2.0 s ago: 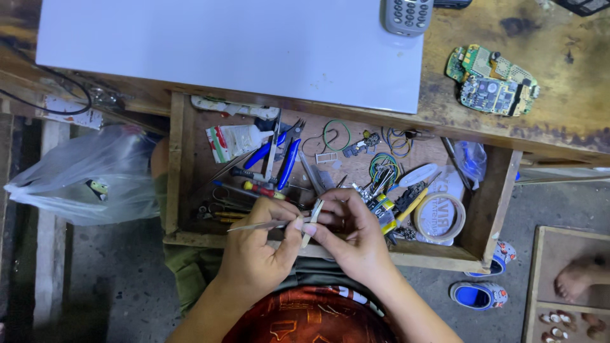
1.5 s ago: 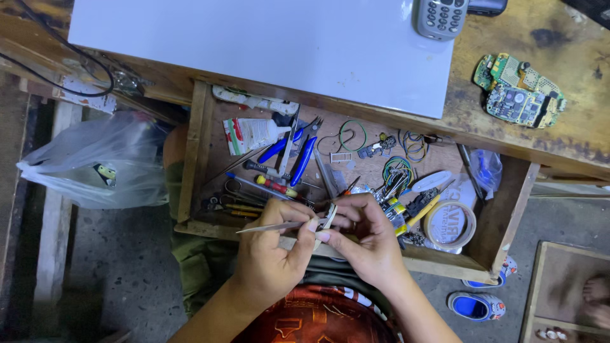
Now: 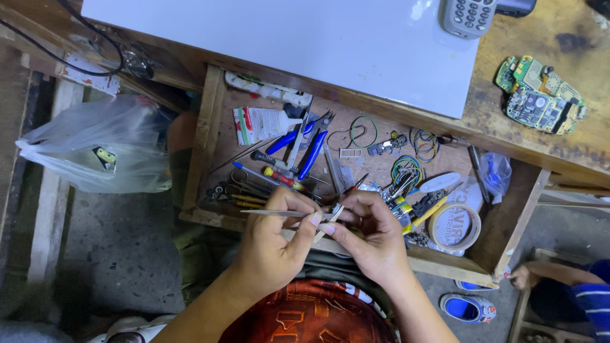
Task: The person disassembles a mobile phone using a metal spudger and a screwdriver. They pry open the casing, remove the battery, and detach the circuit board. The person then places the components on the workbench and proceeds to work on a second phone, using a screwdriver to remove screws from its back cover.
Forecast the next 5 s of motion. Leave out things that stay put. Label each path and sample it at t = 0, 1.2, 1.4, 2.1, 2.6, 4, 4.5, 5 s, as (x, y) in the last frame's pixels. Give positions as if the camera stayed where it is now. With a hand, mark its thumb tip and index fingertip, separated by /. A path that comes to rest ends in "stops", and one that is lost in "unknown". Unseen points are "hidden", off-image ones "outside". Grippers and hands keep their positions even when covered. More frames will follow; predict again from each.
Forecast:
thin metal spudger: (279, 212) (282, 220) (285, 214) (279, 215) (304, 253) hidden (288, 233) (294, 223)
phone body with green circuit board: (329, 221) (335, 214) (333, 213) (330, 221) (332, 213) (336, 210) (332, 210) (337, 208)
left hand: (316, 216)/(311, 211) (319, 219)/(314, 219) (320, 217)/(312, 217) (309, 221)/(309, 218) (322, 238)/(316, 232) (316, 226)/(312, 219) (312, 226)/(306, 220) (317, 220)/(312, 215)
right hand: (328, 230)/(345, 205) (331, 234)/(352, 216) (347, 220)/(353, 213) (344, 214)/(354, 212) (341, 209)/(348, 205) (338, 210)/(349, 201) stops

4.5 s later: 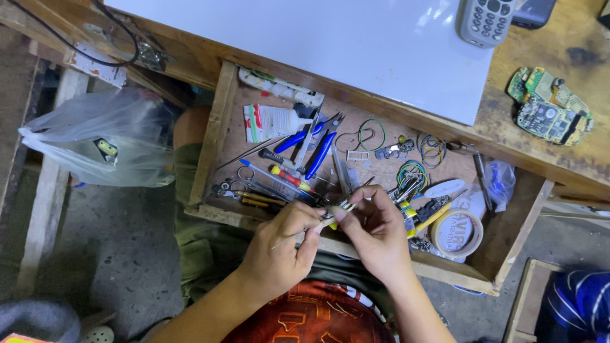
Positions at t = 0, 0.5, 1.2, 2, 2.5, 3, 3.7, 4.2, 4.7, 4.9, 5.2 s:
thin metal spudger: (294, 234) (299, 224) (283, 214) (315, 234) (293, 219) (279, 224) (286, 235) (295, 217) stops
left hand: (317, 228)/(313, 221) (322, 222)/(318, 217) (310, 221)/(310, 219) (321, 228)/(313, 221) (320, 225)/(313, 218) (309, 229)/(306, 225) (321, 238)/(314, 234) (319, 229)/(314, 221) stops
right hand: (338, 214)/(353, 204) (338, 215)/(354, 203) (345, 212)/(358, 200) (334, 218)/(352, 197) (337, 216)/(352, 198) (348, 208)/(357, 193) (356, 204)/(362, 189) (351, 208)/(360, 194) (339, 226)/(358, 196) (340, 225)/(354, 188) (340, 226)/(338, 193)

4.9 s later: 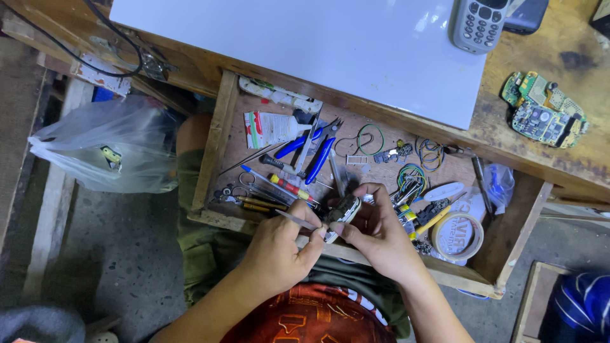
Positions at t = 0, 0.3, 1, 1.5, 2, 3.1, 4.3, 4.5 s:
thin metal spudger: (296, 220) (296, 219) (315, 240) (284, 97) hidden (300, 215) (316, 264) (316, 268)
phone body with green circuit board: (342, 216) (341, 216) (344, 215) (343, 207) (348, 204) stops
left hand: (322, 232)/(314, 223) (319, 230)/(314, 223) (329, 235)/(322, 230) (338, 64)/(326, 62) unknown
right hand: (339, 228)/(353, 191) (340, 228)/(338, 196) (339, 226)/(341, 196) (340, 218)/(345, 185) (352, 208)/(350, 179) (345, 212)/(347, 178) stops

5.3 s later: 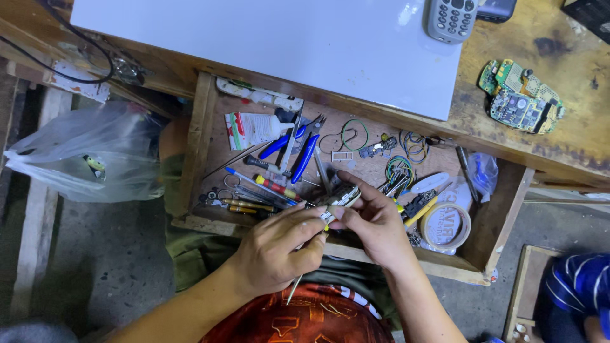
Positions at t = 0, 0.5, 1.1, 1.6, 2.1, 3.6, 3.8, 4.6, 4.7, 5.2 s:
thin metal spudger: (300, 274) (278, 235) (293, 240) (310, 281) (307, 275) (258, 219) (261, 226) (235, 195) (225, 191) (301, 201)
phone body with green circuit board: (338, 203) (344, 205) (342, 210) (345, 204) (350, 198) (344, 205) (345, 207) (344, 201) (344, 202) (341, 219)
white phone keypad plate: hidden hidden hidden hidden hidden (330, 179) (334, 185) (332, 177) (332, 178) (319, 201)
left hand: (322, 243)/(316, 242) (310, 233)/(302, 227) (317, 242)/(313, 235) (329, 245)/(322, 246) (329, 243)/(331, 240) (298, 201)/(285, 199) (301, 210)/(287, 207) (271, 193)/(274, 191) (259, 187)/(272, 186) (323, 216)/(308, 196)
right hand: (339, 211)/(340, 176) (351, 205)/(341, 178) (347, 214)/(335, 186) (354, 199)/(340, 182) (361, 198)/(346, 175) (342, 228)/(348, 162) (348, 223)/(346, 163) (373, 186)/(347, 169) (372, 187)/(346, 170) (364, 195)/(340, 184)

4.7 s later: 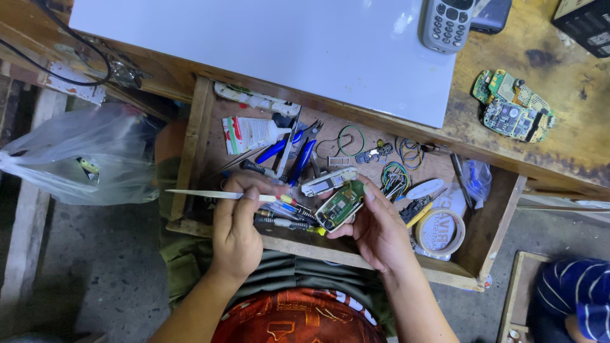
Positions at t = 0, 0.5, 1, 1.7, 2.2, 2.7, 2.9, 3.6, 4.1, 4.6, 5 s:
thin metal spudger: (221, 194) (297, 204) hidden hidden hidden (302, 207) (303, 207) (301, 205) (309, 199) (314, 199) (308, 203)
phone body with green circuit board: (340, 205) (337, 222) (346, 210) (350, 207) (346, 207) (350, 210) (351, 211) (350, 211) (347, 208) (343, 207) (339, 210)
white phone keypad plate: (329, 181) (315, 204) (307, 202) (304, 189) (310, 205) (312, 210) (313, 210) (312, 210) (328, 206) (324, 204) (313, 213)
left hand: (255, 190)/(269, 189) (320, 219)/(305, 199) (309, 206)/(297, 201) (308, 196)/(299, 189) (311, 213)/(302, 206) (316, 216)/(307, 210) (317, 215)/(306, 209) (316, 214)/(308, 210) (324, 221)/(315, 199) (330, 221)/(323, 194) (327, 218)/(322, 188)
right hand: (368, 190)/(342, 174) (360, 198)/(336, 187) (371, 192)/(343, 179) (340, 221)/(348, 182) (366, 200)/(349, 173) (364, 191)/(338, 178) (364, 190)/(337, 180) (363, 190)/(335, 180) (358, 188)/(335, 178) (352, 193)/(336, 178) (338, 204)/(334, 177)

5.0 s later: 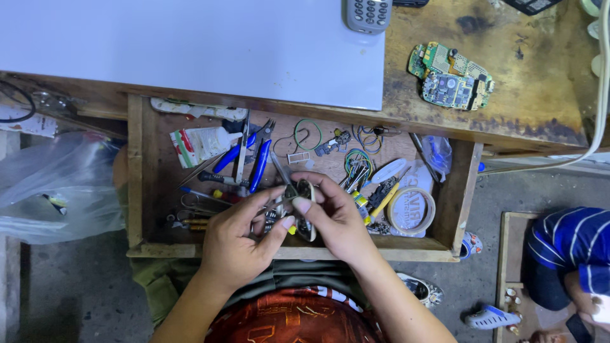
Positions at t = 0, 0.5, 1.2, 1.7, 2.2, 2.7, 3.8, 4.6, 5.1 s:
thin metal spudger: (267, 209) (274, 216) (231, 230) (249, 236) (262, 265) (256, 256) (264, 237) (269, 224) (261, 236)
phone body with green circuit board: (303, 210) (302, 209) (313, 213) (315, 217) (321, 221) (320, 218) (322, 216) (322, 203) (344, 182)
white phone keypad plate: (274, 217) (273, 223) (280, 240) (287, 249) (308, 258) (304, 249) (304, 245) (297, 231) (297, 245)
left hand: (288, 220)/(279, 191) (284, 222)/(283, 210) (263, 221)/(271, 210) (283, 229)/(281, 213) (287, 246)/(286, 236) (284, 241)/(282, 229) (282, 233)/(282, 224) (284, 224)/(283, 213) (283, 228)/(282, 221)
right hand: (300, 204)/(294, 178) (301, 212)/(293, 185) (323, 205)/(300, 194) (327, 205)/(302, 189) (332, 208)/(301, 191) (332, 208)/(305, 187) (337, 207)/(311, 183) (333, 199)/(320, 171) (361, 179)/(348, 162)

